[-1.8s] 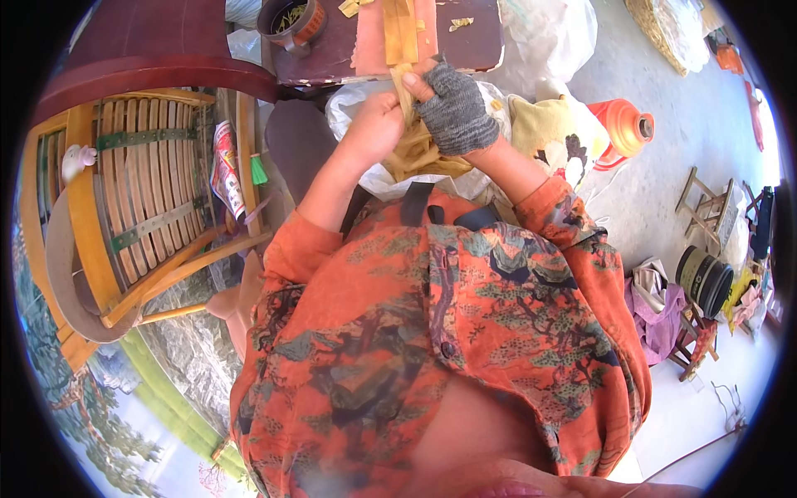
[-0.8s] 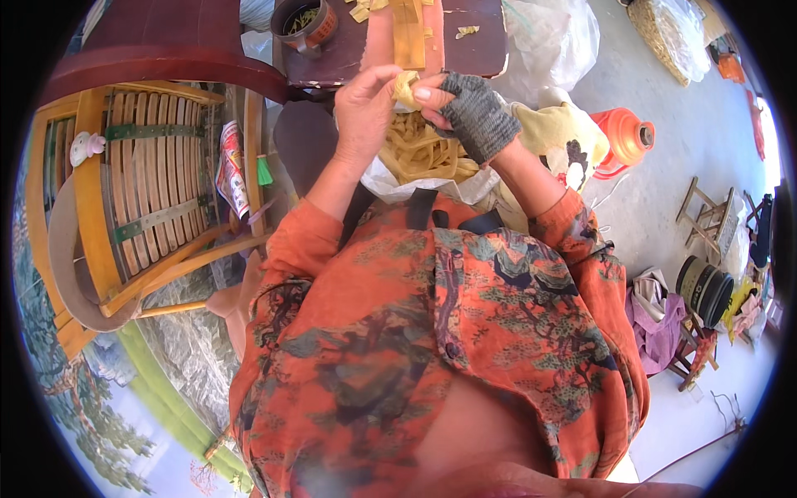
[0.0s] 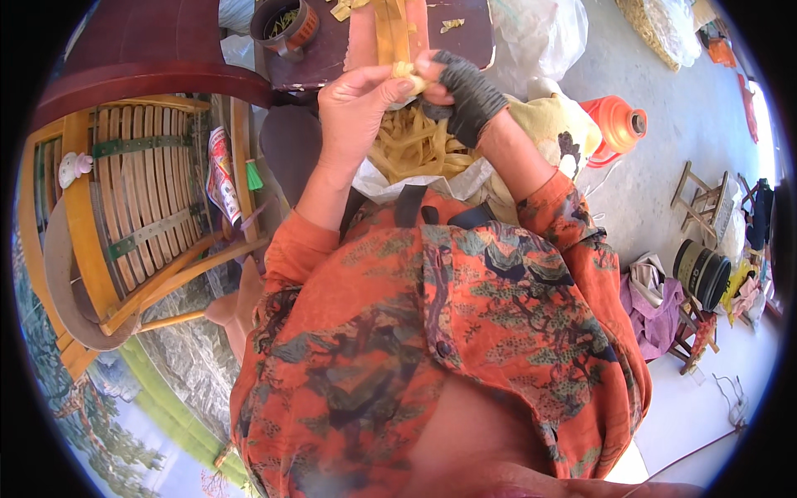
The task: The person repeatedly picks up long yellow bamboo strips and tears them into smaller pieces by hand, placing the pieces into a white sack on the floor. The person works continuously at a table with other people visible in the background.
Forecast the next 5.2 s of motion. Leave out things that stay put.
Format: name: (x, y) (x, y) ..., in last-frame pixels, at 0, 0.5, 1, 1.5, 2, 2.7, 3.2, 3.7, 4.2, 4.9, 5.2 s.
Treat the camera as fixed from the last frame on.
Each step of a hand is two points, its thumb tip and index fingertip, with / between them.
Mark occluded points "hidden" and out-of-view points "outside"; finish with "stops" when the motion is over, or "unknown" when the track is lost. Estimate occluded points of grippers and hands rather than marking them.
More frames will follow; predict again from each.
long yellow strip: (407, 77) (399, 78) (385, 74) (387, 26) (418, 35) (389, 70) (371, 111) (371, 126) (393, 95) (382, 98) (377, 100)
left hand: (408, 83)/(405, 69) (395, 89)/(388, 59) (375, 68)/(377, 59) (369, 32)/(374, 28) (357, 51)/(361, 51) (364, 67)/(381, 76) (332, 66)/(347, 90) (383, 109)/(397, 114) (389, 117)/(397, 104) (378, 101)/(382, 92) (361, 99)/(367, 93)
right hand: (419, 61)/(427, 69) (414, 59)/(424, 63) (385, 80)/(394, 80) (408, 26)/(417, 25) (418, 44)/(434, 45) (372, 80)/(376, 85) (371, 124)/(370, 113) (383, 142)/(384, 129) (397, 115)/(392, 102) (395, 111)/(403, 95) (395, 98)/(390, 110)

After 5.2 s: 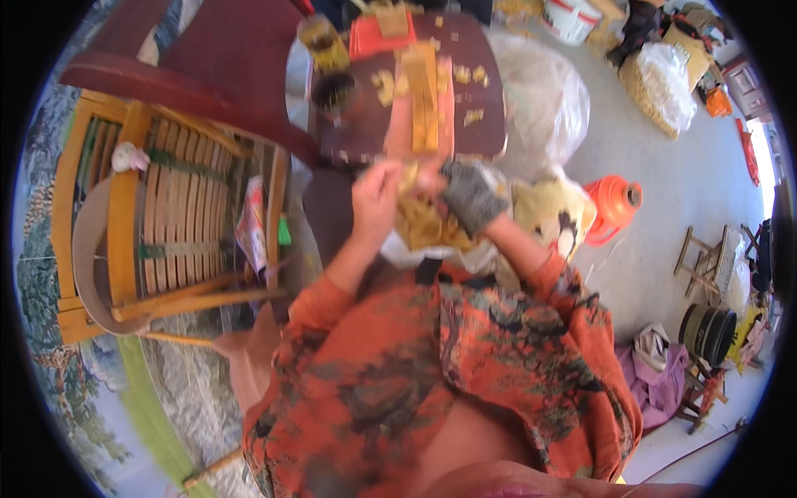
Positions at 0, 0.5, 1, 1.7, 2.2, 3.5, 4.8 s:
long yellow strip: (410, 176) (423, 158) (418, 190) (420, 135) (426, 129) (408, 175) (421, 192)
left hand: (397, 174)/(402, 169) (397, 159)/(393, 153) (417, 215)/(414, 208) (409, 139)/(411, 137) (411, 124)/(408, 126) (403, 173)/(409, 167) (414, 187)/(419, 178)
right hand: (424, 175)/(419, 186) (464, 136)/(457, 150) (424, 212)/(433, 206) (435, 140)/(447, 144) (438, 127)/(447, 126) (414, 185)/(416, 175) (418, 189)/(431, 198)

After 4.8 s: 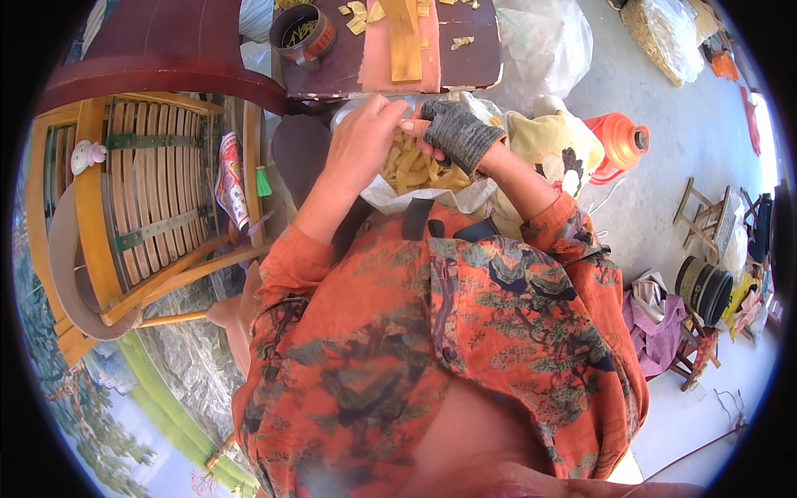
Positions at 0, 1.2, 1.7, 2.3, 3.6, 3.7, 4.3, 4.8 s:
long yellow strip: (403, 128) (422, 59) (374, 141) (391, 115) (413, 110) (413, 109) (401, 55) (405, 76)
left hand: (395, 123)/(401, 113) (388, 65)/(381, 64) (388, 110)/(405, 106) (377, 102)/(389, 87) (399, 122)/(407, 99) (398, 124)/(407, 104) (387, 59)/(395, 53) (390, 68)/(384, 72)
right hand: (400, 125)/(417, 134) (427, 66)/(436, 63) (384, 149)/(379, 137) (393, 99)/(390, 112) (407, 110)/(416, 117) (405, 114)/(414, 121) (419, 64)/(429, 62) (422, 67)/(430, 63)

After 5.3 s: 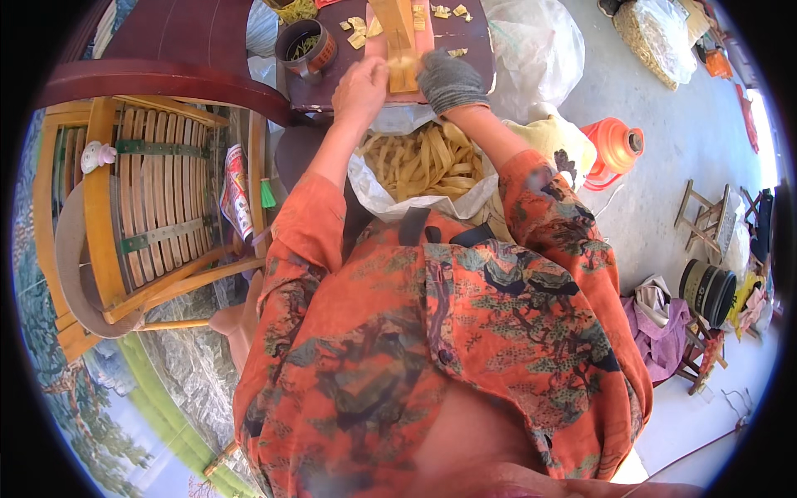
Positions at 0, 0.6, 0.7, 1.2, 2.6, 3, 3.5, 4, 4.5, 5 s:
long yellow strip: (401, 61) (378, 150) (394, 128) (392, 131) (366, 125) (387, 100) (397, 63) (411, 73) (394, 129) (390, 129)
left hand: (384, 68)/(379, 66) (379, 125)/(393, 131) (405, 129)/(420, 127) (383, 117)/(390, 113) (406, 119)/(404, 112) (376, 84)/(379, 87) (383, 61)/(386, 61) (391, 109)/(379, 103) (406, 130)/(424, 128) (383, 120)/(388, 110)
right hand: (420, 66)/(427, 61) (386, 162)/(382, 151) (391, 128)/(391, 119) (393, 124)/(391, 127) (399, 121)/(408, 132) (402, 112)/(415, 112) (410, 70)/(423, 64) (421, 87)/(423, 79) (393, 130)/(392, 129) (395, 119)/(396, 132)

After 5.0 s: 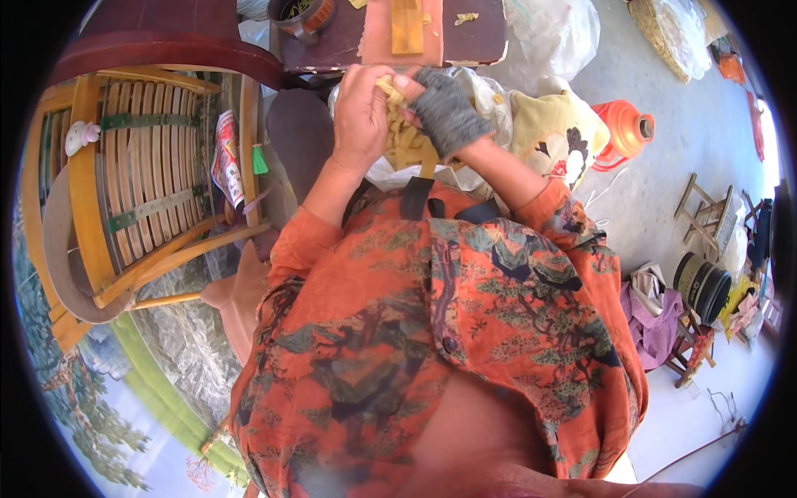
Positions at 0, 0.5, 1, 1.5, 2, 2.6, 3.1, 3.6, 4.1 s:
long yellow strip: (391, 92) (388, 84) (398, 70) (388, 87) (406, 38) (405, 51) (404, 27) (408, 61) (390, 89)
left hand: (383, 83)/(389, 73) (382, 73)/(387, 65) (356, 63)/(358, 60) (379, 63)/(374, 67) (391, 36)/(393, 32) (387, 51)/(383, 55) (383, 32)/(379, 32) (387, 91)/(375, 77) (397, 95)/(417, 98)
right hand: (396, 81)/(397, 96) (397, 89)/(398, 94) (429, 77)/(436, 85) (405, 94)/(409, 113) (425, 39)/(435, 43) (423, 48)/(432, 48) (422, 31)/(433, 31) (425, 75)/(420, 60) (392, 114)/(393, 108)

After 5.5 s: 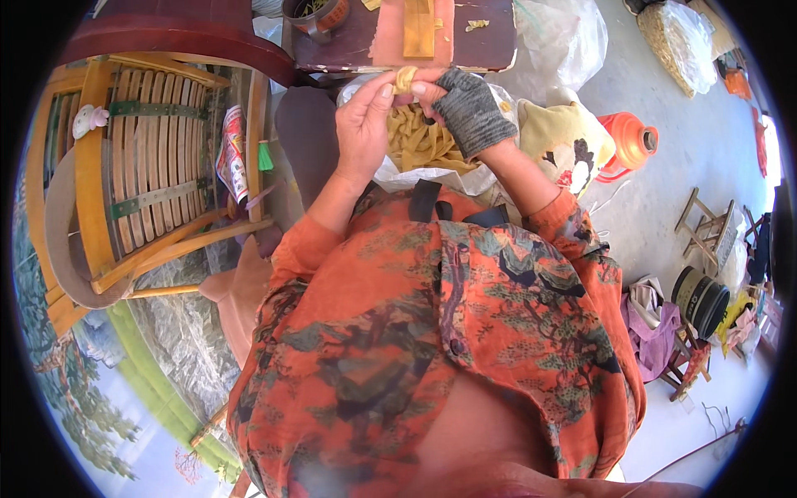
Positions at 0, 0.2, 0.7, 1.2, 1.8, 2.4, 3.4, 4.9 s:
long yellow strip: (405, 80) (405, 81) (413, 77) (402, 92) (418, 38) (437, 48) hidden hidden
left hand: (394, 89)/(399, 80) (411, 92)/(408, 76) (376, 75)/(378, 61) (397, 69)/(396, 76) (404, 35)/(403, 34) (391, 40)/(388, 45) (423, 167)/(421, 154) (444, 144)/(448, 149)
right hand: (415, 82)/(407, 88) (419, 79)/(420, 90) (453, 75)/(454, 83) (411, 95)/(414, 106) (430, 33)/(430, 42) (446, 41)/(452, 43) (485, 96)/(487, 103) (682, 286)/(661, 267)

